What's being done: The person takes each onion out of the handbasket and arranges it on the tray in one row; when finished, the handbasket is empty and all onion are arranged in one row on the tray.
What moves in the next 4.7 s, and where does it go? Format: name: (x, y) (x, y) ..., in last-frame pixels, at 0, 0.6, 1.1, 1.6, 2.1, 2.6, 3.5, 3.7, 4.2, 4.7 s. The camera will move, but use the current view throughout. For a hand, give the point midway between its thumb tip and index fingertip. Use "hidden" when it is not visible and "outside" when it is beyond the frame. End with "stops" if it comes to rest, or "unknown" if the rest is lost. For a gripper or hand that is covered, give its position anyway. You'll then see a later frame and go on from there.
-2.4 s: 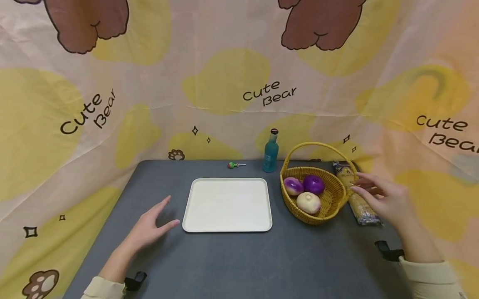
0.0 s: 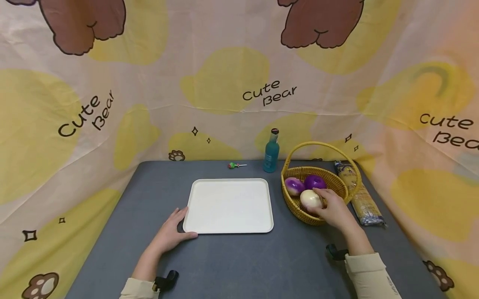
white onion: (311, 200) (307, 195) (294, 194) (279, 192) (262, 192) (244, 191) (214, 192) (212, 194) (205, 198) (202, 198)
right hand: (309, 198) (306, 194) (292, 193) (276, 192) (259, 191) (240, 190) (210, 190) (207, 192) (200, 197) (198, 196)

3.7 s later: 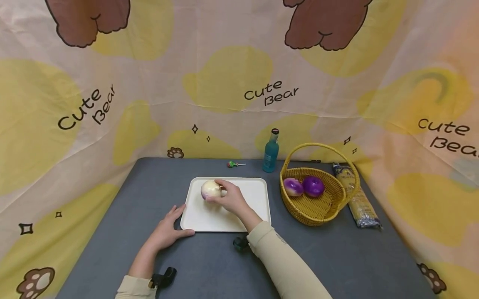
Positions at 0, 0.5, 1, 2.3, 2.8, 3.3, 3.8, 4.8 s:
white onion: (211, 192) (204, 196) stops
right hand: (207, 190) (199, 195) (197, 194) (205, 186) (216, 181) (229, 178) (245, 178) (279, 180)

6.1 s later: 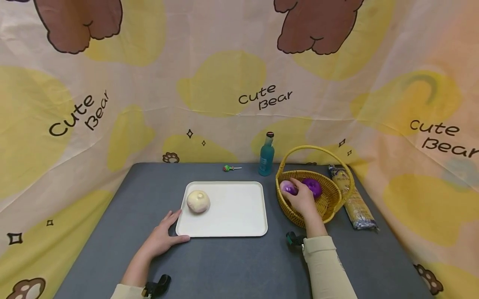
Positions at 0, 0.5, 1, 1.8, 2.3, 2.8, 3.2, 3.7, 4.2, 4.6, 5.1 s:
purple and white onion: (288, 189) (293, 184) (284, 183) (262, 190) (246, 194) (234, 196) (229, 198) (225, 198) stops
right hand: (285, 185) (290, 180) (282, 180) (256, 188) (240, 193) (227, 196) (221, 198) (218, 198) (218, 199) (220, 195) (227, 187)

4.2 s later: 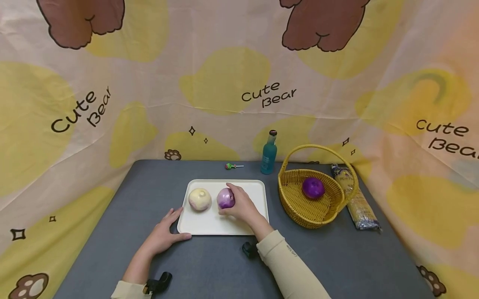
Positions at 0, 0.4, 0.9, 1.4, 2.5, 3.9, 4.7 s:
right hand: (220, 198) (222, 193) (229, 186) (240, 180) (270, 179) (308, 182) (311, 186)

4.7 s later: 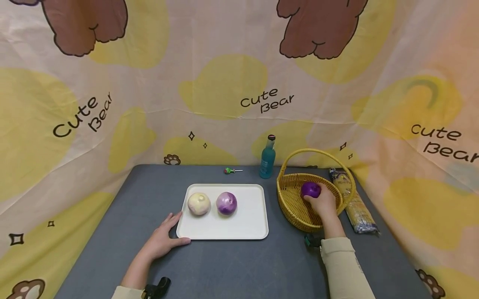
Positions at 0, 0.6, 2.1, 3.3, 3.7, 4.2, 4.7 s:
dark purple onion: (311, 192) (307, 189) (275, 183) (250, 201) stops
right hand: (309, 190) (305, 185) (272, 182) (247, 199) (246, 202) (246, 201) (252, 193)

